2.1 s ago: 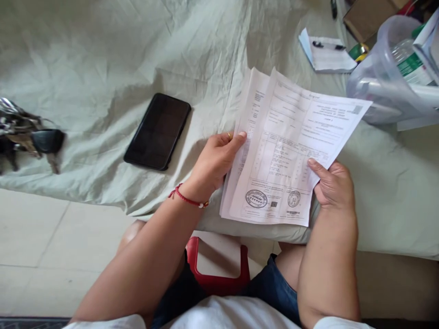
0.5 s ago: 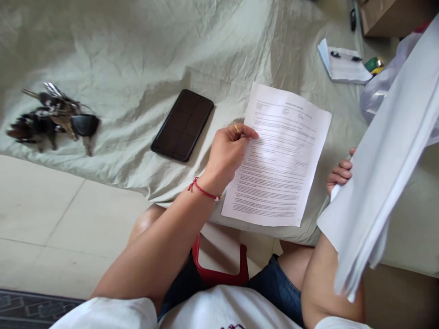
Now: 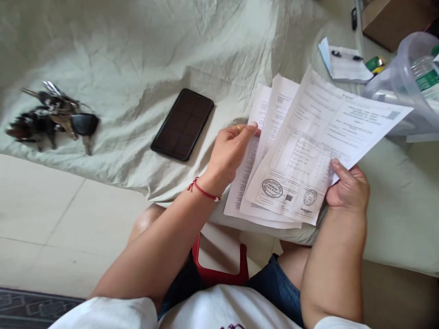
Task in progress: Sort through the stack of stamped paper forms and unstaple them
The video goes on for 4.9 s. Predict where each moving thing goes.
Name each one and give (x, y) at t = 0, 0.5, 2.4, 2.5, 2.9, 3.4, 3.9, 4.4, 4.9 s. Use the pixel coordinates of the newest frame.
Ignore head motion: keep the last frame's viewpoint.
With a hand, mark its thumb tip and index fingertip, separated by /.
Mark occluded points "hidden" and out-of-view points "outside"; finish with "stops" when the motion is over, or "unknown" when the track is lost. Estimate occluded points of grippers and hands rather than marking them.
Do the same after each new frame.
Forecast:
stack of stamped paper forms: (309, 151) (308, 150) (312, 151) (312, 152) (309, 152) (302, 152) (318, 148) (321, 148) (315, 148)
left hand: (264, 122)/(258, 137) (262, 133)/(257, 140) unknown
right hand: (330, 160)/(335, 152) (330, 159)/(334, 154) (337, 159)/(346, 152) (336, 159)/(343, 152) (334, 159)/(338, 153) (332, 160)/(336, 154) (348, 162)/(357, 153) (348, 161)/(358, 152) (341, 160)/(350, 149)

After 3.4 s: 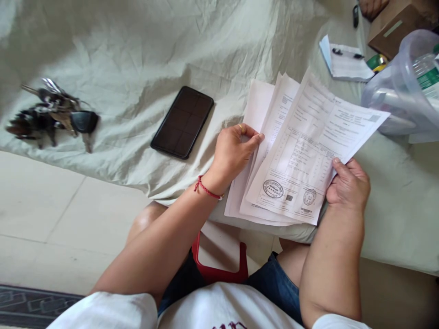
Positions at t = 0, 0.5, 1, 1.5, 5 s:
stack of stamped paper forms: (302, 151) (317, 146) (321, 146) (315, 147) (320, 149)
left hand: (260, 136)/(256, 142) (254, 132)/(251, 139) (251, 136)/(247, 136) (252, 139)/(260, 137) (260, 131)/(247, 135)
right hand: (331, 159)/(336, 153) (347, 161)/(357, 151) (348, 160)/(357, 151) (341, 159)/(350, 148) (360, 148)/(367, 130)

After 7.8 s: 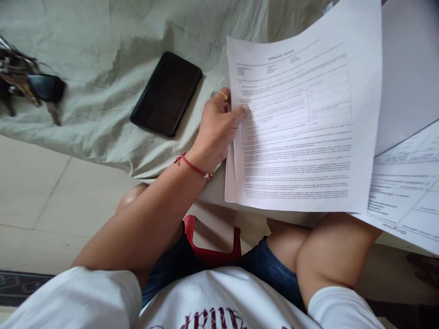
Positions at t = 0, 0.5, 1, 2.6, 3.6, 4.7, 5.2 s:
stack of stamped paper forms: (309, 123) (314, 123) (314, 118) (284, 127) (306, 84) (358, 84) (357, 137)
left hand: (250, 111)/(246, 99) (253, 101)/(243, 98) (264, 94)/(253, 95) (261, 100)/(250, 94) (282, 98)/(270, 86) unknown

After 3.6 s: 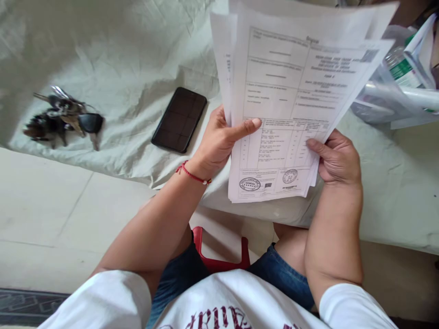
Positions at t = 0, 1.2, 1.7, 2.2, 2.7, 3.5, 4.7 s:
stack of stamped paper forms: (288, 105) (332, 100) (334, 143) (324, 98) (319, 110) (302, 158) (293, 185)
right hand: (305, 141)/(312, 127) (300, 170)/(309, 145) (306, 166)/(318, 139) (312, 160)/(316, 141) (315, 160)/(314, 142) (327, 155)/(320, 153) (316, 164)/(305, 160)

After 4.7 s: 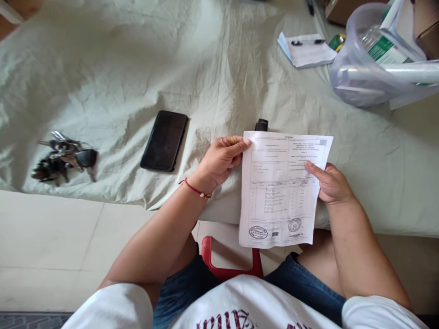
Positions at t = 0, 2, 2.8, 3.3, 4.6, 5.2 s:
stack of stamped paper forms: (283, 187) (291, 214) (293, 215) (278, 206) (273, 217) (270, 214)
black stapler: (261, 126) (261, 126) (261, 126) (261, 126) (252, 144) hidden
left hand: (258, 141)/(247, 151) (246, 168)/(238, 168) (251, 165)/(245, 169) unknown
right hand: (304, 162)/(295, 159) (302, 163)/(307, 166) (304, 155)/(307, 159) (310, 156)/(309, 161) (239, 118)/(244, 111) (244, 120)/(243, 121)

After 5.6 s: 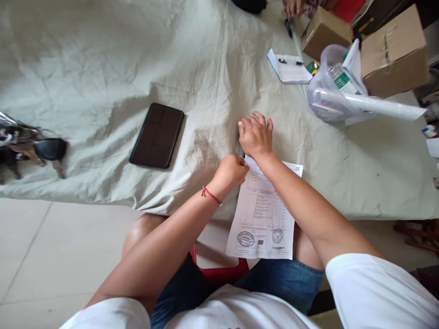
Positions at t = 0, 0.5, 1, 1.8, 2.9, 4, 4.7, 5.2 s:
stack of stamped paper forms: (264, 210) (267, 211) (260, 214) (261, 172) (277, 170) (277, 172) (277, 168) (281, 166)
black stapler: hidden hidden (254, 140) hidden hidden (245, 152) (245, 145) (243, 141)
left hand: (243, 171)/(244, 172) (242, 172)/(242, 170) (244, 180)/(242, 178) (237, 142)/(224, 145) (248, 149)/(251, 126) (239, 156)/(242, 156) (242, 156)/(236, 159) (236, 154)/(231, 154)
right hand: (239, 120)/(236, 124) (235, 121)/(235, 121) (315, 100)/(294, 108) (305, 144)/(293, 139) (298, 155)/(296, 149) (296, 153)/(296, 150) (299, 153)/(299, 149) (303, 153)/(305, 149)

